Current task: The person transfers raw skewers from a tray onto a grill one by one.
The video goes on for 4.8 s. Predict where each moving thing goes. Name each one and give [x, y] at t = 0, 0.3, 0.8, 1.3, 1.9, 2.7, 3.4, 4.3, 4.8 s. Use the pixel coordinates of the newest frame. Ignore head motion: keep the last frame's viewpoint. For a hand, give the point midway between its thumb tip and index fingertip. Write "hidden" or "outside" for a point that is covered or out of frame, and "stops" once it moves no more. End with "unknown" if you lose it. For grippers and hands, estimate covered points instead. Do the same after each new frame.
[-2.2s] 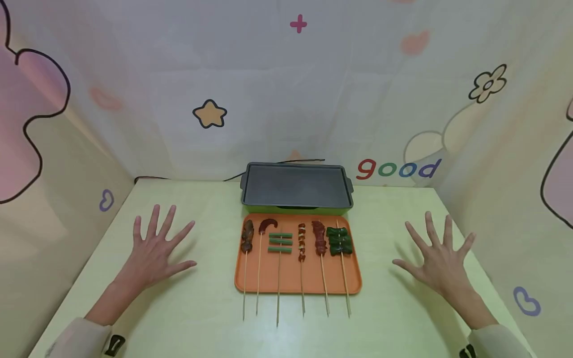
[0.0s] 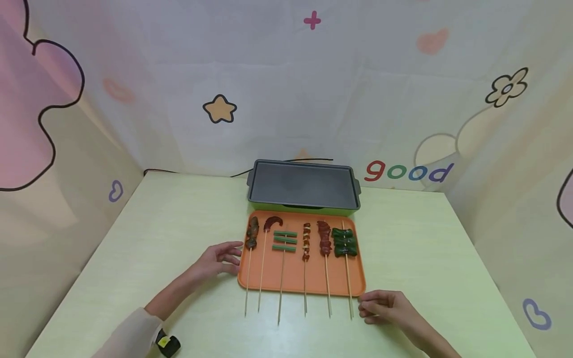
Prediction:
green pepper skewer: [345, 244] [345, 243] [345, 244] [344, 243] [351, 242] [376, 226] [364, 191] [340, 184] [341, 185]
right hand: [357, 294] [352, 299] [349, 298] [354, 295] [363, 295] [377, 271] [364, 238] [346, 228] [346, 228]

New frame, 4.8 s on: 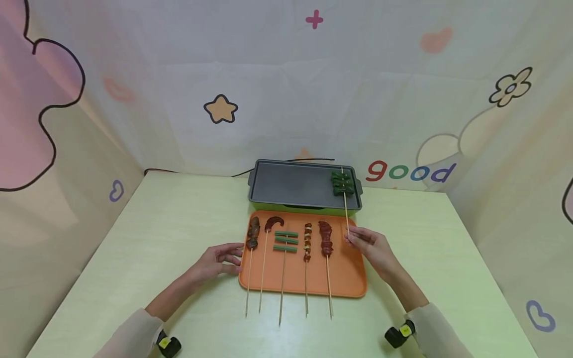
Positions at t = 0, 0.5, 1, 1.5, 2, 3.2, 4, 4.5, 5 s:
red meat skewer: [326, 242] [326, 242] [326, 242] [326, 241] [326, 240] [328, 222] [328, 190] [324, 182] [324, 183]
right hand: [348, 229] [349, 259] [339, 290] [331, 295] [331, 296] [340, 290] [329, 249] [325, 231] [326, 227]

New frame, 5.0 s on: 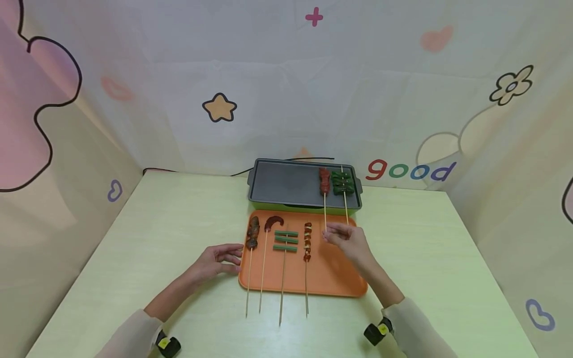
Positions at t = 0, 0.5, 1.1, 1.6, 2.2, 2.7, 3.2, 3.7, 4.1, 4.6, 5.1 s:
thin red and yellow chunk skewer: [307, 245] [307, 245] [307, 245] [307, 245] [307, 244] [307, 244] [307, 240] [303, 228] [310, 201] [308, 187] [309, 178]
right hand: [326, 227] [329, 229] [331, 266] [317, 291] [308, 294] [309, 292] [311, 294] [311, 288] [313, 260] [312, 241] [313, 223]

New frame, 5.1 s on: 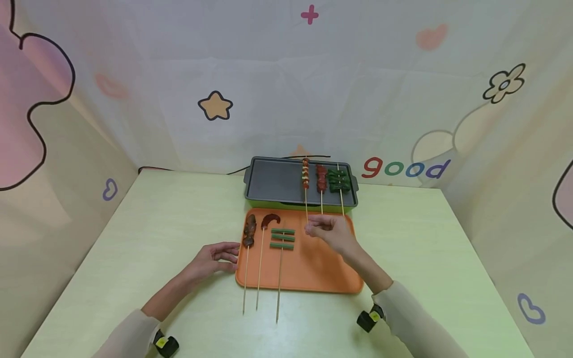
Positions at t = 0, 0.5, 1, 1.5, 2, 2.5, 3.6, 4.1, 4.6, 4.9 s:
left hand: [246, 250] [246, 250] [246, 250] [246, 250] [246, 251] [245, 250] [245, 271] [252, 290] stops
right hand: [309, 221] [309, 217] [313, 217] [322, 227] [351, 263] [358, 249] stops

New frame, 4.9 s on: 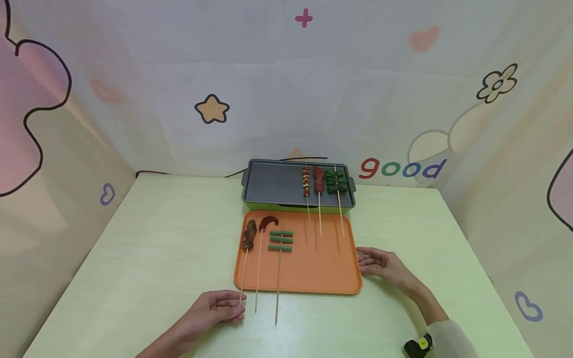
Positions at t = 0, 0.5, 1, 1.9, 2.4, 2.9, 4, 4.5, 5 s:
brown meat skewer: [249, 236] [229, 228] [228, 194] [259, 179] stops
left hand: [250, 294] [235, 292] [236, 255] [260, 223] [259, 223] [256, 229] [262, 289] stops

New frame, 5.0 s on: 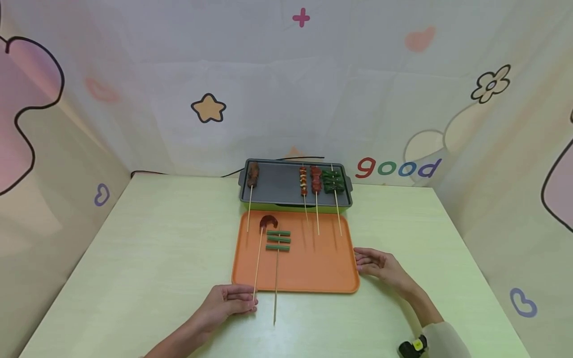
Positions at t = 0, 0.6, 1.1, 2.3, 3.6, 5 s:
curved red tentacle skewer: [264, 222] [272, 195] [275, 184] [265, 171] stops
left hand: [260, 289] [267, 274] [278, 246] [270, 223] [269, 282] [275, 289]

